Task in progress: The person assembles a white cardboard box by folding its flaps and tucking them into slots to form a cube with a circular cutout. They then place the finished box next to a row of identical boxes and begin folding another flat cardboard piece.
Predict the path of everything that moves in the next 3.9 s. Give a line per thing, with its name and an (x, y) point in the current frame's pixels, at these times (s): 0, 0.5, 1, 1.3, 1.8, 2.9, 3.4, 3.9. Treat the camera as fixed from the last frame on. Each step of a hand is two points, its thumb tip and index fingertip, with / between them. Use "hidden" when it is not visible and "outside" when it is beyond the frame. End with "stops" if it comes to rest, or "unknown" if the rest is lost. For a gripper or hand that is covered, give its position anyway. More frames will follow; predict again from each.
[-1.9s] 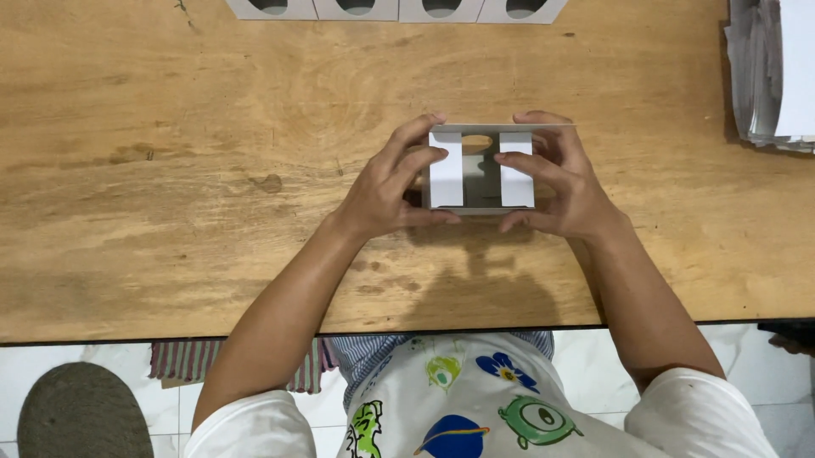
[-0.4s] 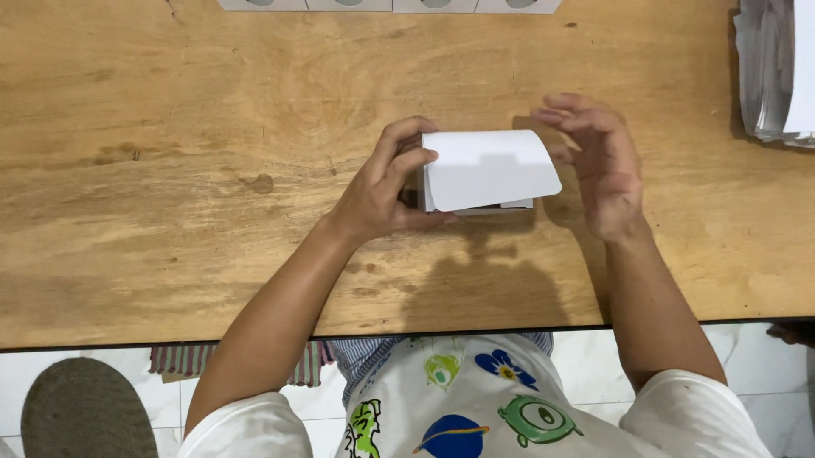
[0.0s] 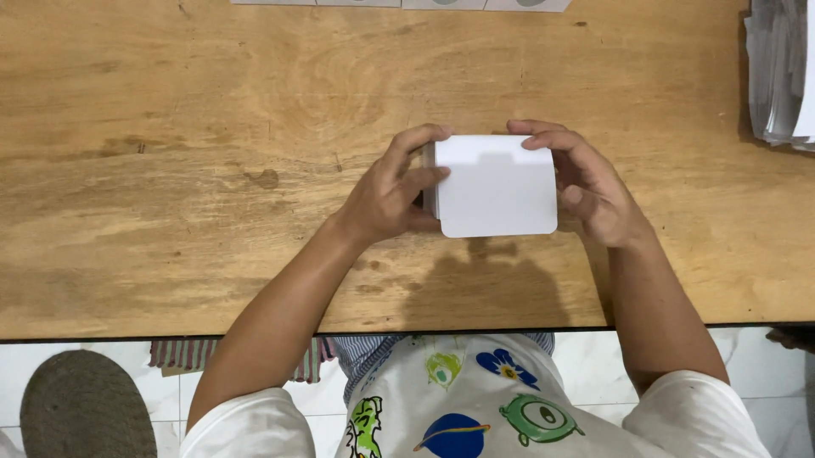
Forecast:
white cardboard box with oval cutout: (493, 183) (491, 165) (489, 144) (490, 129) (473, 137) (476, 142) (479, 147) (483, 150)
left hand: (462, 226)/(448, 174) (461, 199)/(459, 181) (442, 186)/(457, 171) (459, 211)/(451, 176) (472, 198)/(458, 116) (489, 202)/(457, 130) (496, 204)/(458, 137) (490, 208)/(463, 140)
right hand: (570, 193)/(532, 139) (509, 199)/(531, 142) (496, 183)/(520, 145) (492, 181)/(517, 147) (483, 196)/(504, 162) (529, 171)/(522, 174) (511, 183)/(503, 193) (496, 191)/(484, 208)

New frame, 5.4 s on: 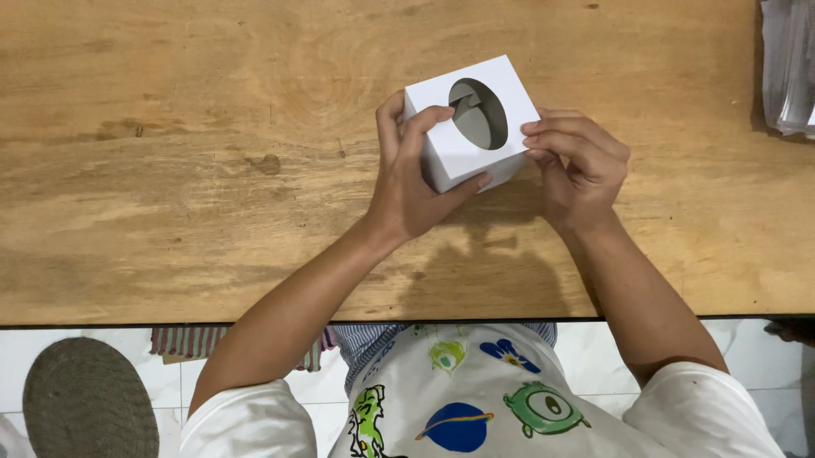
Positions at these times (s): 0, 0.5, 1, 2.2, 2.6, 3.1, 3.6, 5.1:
white cardboard box with oval cutout: (472, 123) (471, 134) (471, 134) (459, 136) stops
left hand: (487, 181)/(451, 114) (463, 147)/(427, 96) (439, 142)/(415, 79) (466, 185)/(461, 142) (462, 177)/(459, 143) (462, 175)/(461, 156) (459, 169)/(456, 138) (458, 186)/(443, 117)
right hand: (532, 138)/(528, 144) (515, 186)/(531, 125) (507, 177)/(518, 115) (500, 169)/(495, 146) (492, 163)/(500, 146) (503, 147)/(494, 159) (492, 148)/(487, 162) (447, 173)/(431, 185)

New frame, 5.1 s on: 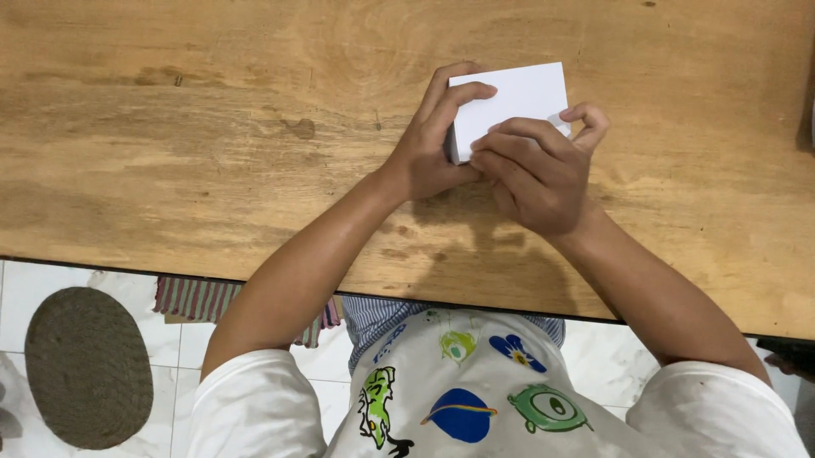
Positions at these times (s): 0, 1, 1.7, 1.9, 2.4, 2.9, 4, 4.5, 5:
white cardboard box with oval cutout: (508, 113) (511, 113) (519, 116) (521, 118) (519, 119) (518, 113) (523, 114) (526, 111) (505, 108)
left hand: (496, 169)/(493, 94) (502, 162)/(497, 98) (508, 174)/(499, 85) (509, 177)/(494, 79) (509, 187)/(497, 88) (501, 164)/(502, 95) (498, 154)/(510, 112) (504, 154)/(515, 108) (486, 120)/(468, 94)
right hand: (498, 148)/(476, 161) (555, 138)/(547, 146) (552, 146)/(551, 138) (551, 145)/(549, 143) (551, 149)/(544, 152) (530, 151)/(525, 151) (515, 165)/(505, 159) (520, 152)/(514, 152) (531, 176)/(547, 112)

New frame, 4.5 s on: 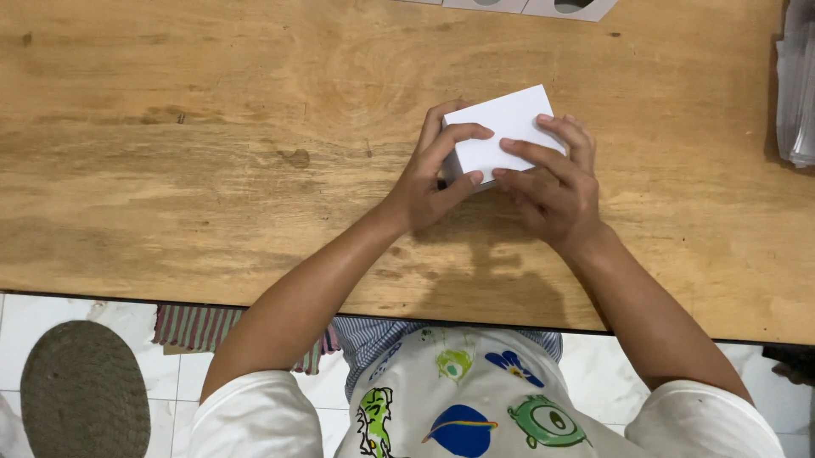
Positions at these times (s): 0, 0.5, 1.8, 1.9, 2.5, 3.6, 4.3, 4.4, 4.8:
white cardboard box with oval cutout: (502, 136) (480, 133) (151, 58) (107, 27) outside outside outside stops
left hand: (483, 176)/(491, 134) (465, 146)/(447, 123) (258, 79)/(211, 59) (226, 53)/(177, 34) outside outside outside outside outside
right hand: (500, 174)/(494, 174) (511, 196)/(522, 137) (288, 91)/(279, 47) (256, 61)/(244, 20) outside outside outside outside outside

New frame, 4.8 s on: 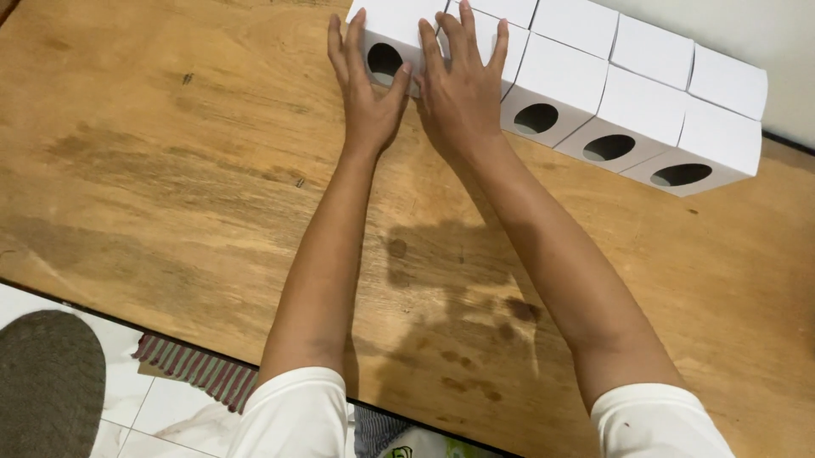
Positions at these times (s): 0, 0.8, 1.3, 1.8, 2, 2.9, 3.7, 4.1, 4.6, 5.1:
white cardboard box with oval cutout: (703, 149) (703, 149) (747, 154) (742, 152) (731, 151) (747, 176) (747, 176) (747, 176) hidden hidden
white cardboard box blank: hidden hidden hidden hidden hidden outside outside outside outside (791, 274)
left hand: (406, 62)/(361, 13) (410, 62)/(360, 22) (418, 63)/(367, 20) (410, 63)/(360, 19) (409, 61)/(356, 18) (807, 408)/(805, 362) (790, 402)/(791, 358) (785, 341)/outside outside/(814, 261) (797, 291)/(755, 154)
right hand: (418, 68)/(426, 21) (737, 178)/(806, 183) (720, 169)/(762, 154) (741, 167)/(750, 154) (728, 166)/(773, 159) outside outside outside (806, 318)/outside (766, 295)/outside

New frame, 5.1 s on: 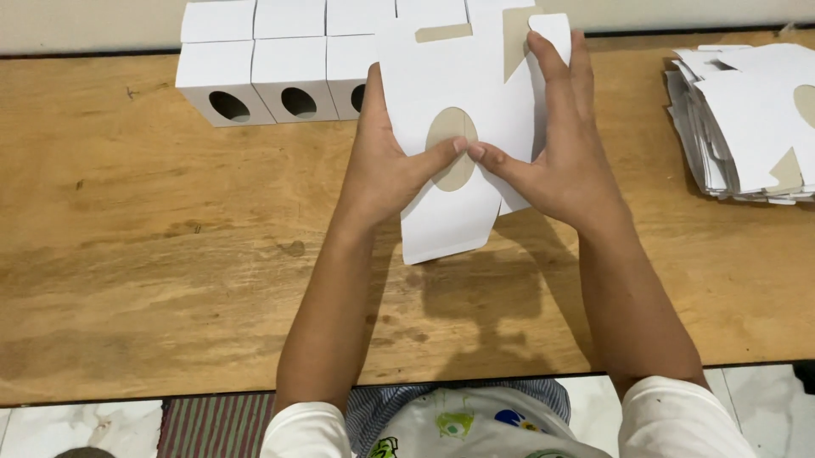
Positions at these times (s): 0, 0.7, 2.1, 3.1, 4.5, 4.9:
white cardboard box blank: (471, 125) (448, 91) (458, 106) (448, 85) (433, 105) (437, 103)
left hand: (466, 133)/(404, 54) (436, 103)/(397, 30) (433, 137)/(396, 53) (437, 119)/(386, 62) (436, 103)/(320, 34) (441, 95)/(317, 33)
right hand: (468, 148)/(533, 35) (448, 118)/outside (459, 140)/outside (450, 128)/outside (457, 144)/(516, 23) (474, 126)/(498, 36)

